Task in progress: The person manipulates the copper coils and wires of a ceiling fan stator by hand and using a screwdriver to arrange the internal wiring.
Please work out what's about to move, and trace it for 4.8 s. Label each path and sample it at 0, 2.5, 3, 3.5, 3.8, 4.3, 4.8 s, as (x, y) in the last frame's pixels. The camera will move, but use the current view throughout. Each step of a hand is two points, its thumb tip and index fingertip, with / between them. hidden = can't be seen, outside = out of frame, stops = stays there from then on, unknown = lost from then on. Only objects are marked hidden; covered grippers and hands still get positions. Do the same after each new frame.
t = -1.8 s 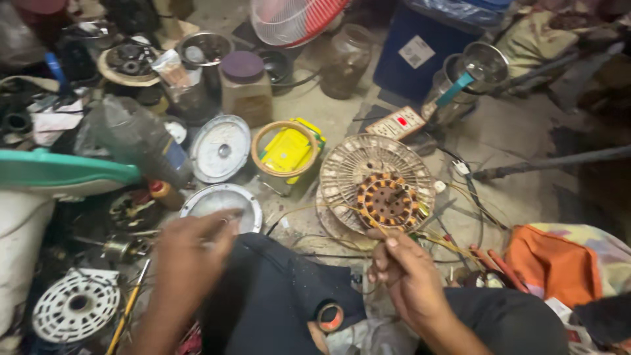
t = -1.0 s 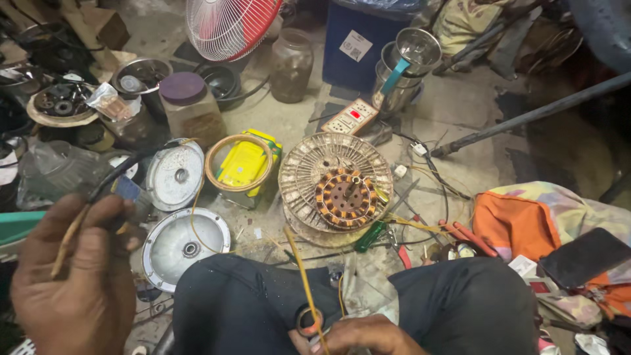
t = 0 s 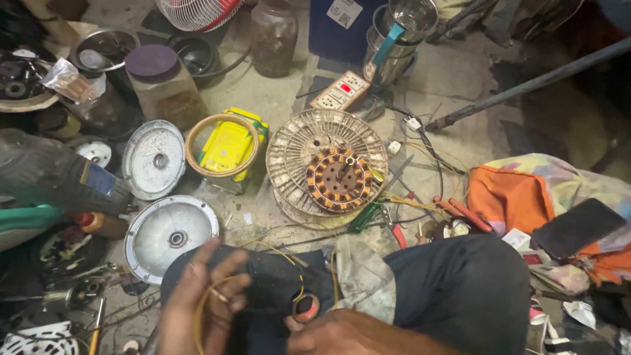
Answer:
yellow test leads with two probes: (246, 281) hidden (381, 95) (346, 183) (317, 257) (352, 244) (339, 242)
right hand: outside (362, 102)/(364, 88) (332, 106)/(328, 100) (335, 112)/(329, 103) (415, 128)/(418, 128) (389, 241)/(374, 250) (372, 255)/(362, 256)

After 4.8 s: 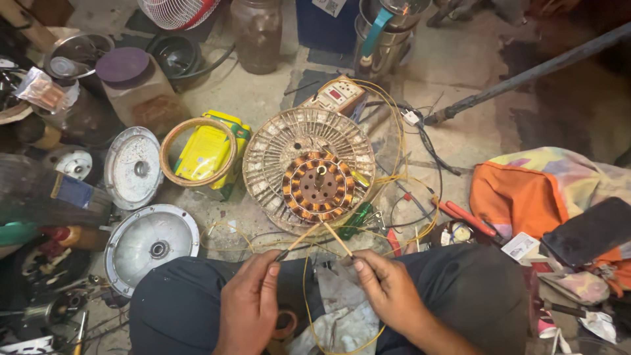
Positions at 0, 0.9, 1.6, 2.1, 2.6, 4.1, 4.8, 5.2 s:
yellow test leads with two probes: (317, 251) (333, 251) (335, 252) (336, 251) (316, 248) (321, 246) (324, 242) (318, 250)
left hand: (273, 267)/(277, 254) (302, 255)/(301, 243) (306, 259)/(303, 248) (308, 258)/(306, 249) (290, 255)/(285, 243) (312, 256)/(308, 245) (311, 257)/(307, 243) (312, 256)/(319, 258)
right hand: (355, 265)/(345, 264) (365, 265)/(357, 271) (365, 265)/(360, 275) (365, 264)/(360, 273) (353, 264)/(342, 264) (340, 258)/(335, 262) (342, 258)/(337, 262) (337, 271)/(335, 262)

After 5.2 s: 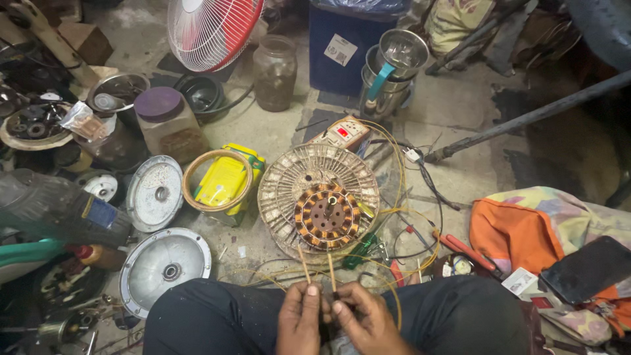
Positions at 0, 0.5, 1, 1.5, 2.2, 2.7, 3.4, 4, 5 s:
yellow test leads with two probes: (320, 282) (308, 287) (256, 265) (254, 253) (257, 227) stops
fan stator with copper coils: (327, 216) (327, 216) (327, 216) (327, 216) (312, 216) (308, 218) (308, 219) (312, 219) (318, 217)
left hand: (315, 289)/(321, 290) (303, 283)/(310, 285) (259, 263)/(268, 269) (266, 255)/(273, 250) (266, 230)/(274, 225) stops
right hand: (339, 304)/(337, 295) (324, 312)/(321, 295) (331, 241)/(330, 228) (369, 221)/(367, 219) (346, 231)/(350, 233) (354, 230)/(350, 229) (364, 224)/(351, 225) (367, 219)/(362, 225) (370, 226)/(366, 222)

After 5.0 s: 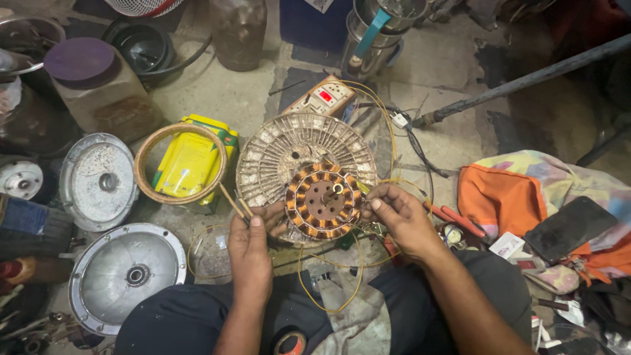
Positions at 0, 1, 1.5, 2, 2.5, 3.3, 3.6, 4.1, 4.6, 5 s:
yellow test leads with two probes: (246, 214) (245, 214) (245, 214) (248, 215) (321, 288) (376, 264) (386, 257) (379, 255) stops
left hand: (257, 216)/(265, 209) (257, 217)/(264, 211) (257, 217)/(265, 210) (259, 218)/(266, 213) (328, 288)/(336, 275) (355, 284)/(353, 276) (360, 283)/(362, 273) (360, 278)/(357, 273) stops
right hand: (376, 203)/(370, 198) (385, 210)/(380, 207) (377, 234)/(378, 233) (378, 224)/(376, 227) (354, 345)/(347, 316) (414, 264)/(408, 254) (422, 246)/(417, 236) (404, 246)/(400, 236) (403, 244)/(399, 235) (399, 245)/(396, 236)

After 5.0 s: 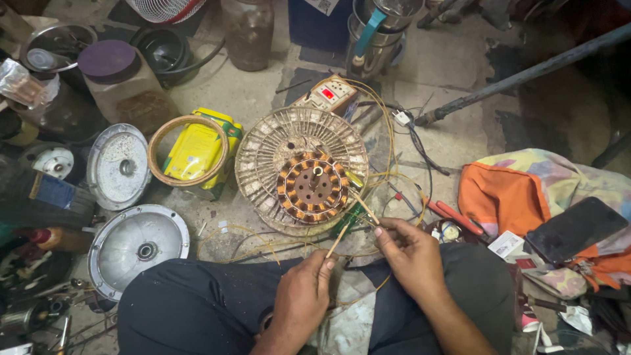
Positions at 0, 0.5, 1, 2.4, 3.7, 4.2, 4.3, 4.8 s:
yellow test leads with two probes: (353, 240) (352, 240) (341, 239) (339, 239) (234, 172) (253, 173) (253, 174) (248, 176)
yellow tester screwdriver: (352, 177) (352, 177) (352, 177) (352, 177) (353, 158) (420, 173) (421, 166) (379, 168)
left hand: (331, 260)/(332, 258) (329, 261)/(330, 258) (306, 257)/(305, 262) (304, 253)/(300, 261) (233, 178)/(247, 182) (252, 179)/(265, 183) (250, 179)/(266, 181) (244, 180)/(258, 186)
right hand: (377, 234)/(376, 225) (379, 233)/(377, 224) (381, 232)/(380, 222) (378, 234)/(377, 222) (364, 164)/(367, 153) (437, 146)/(412, 156) (425, 150)/(409, 159) (350, 163)/(354, 160)

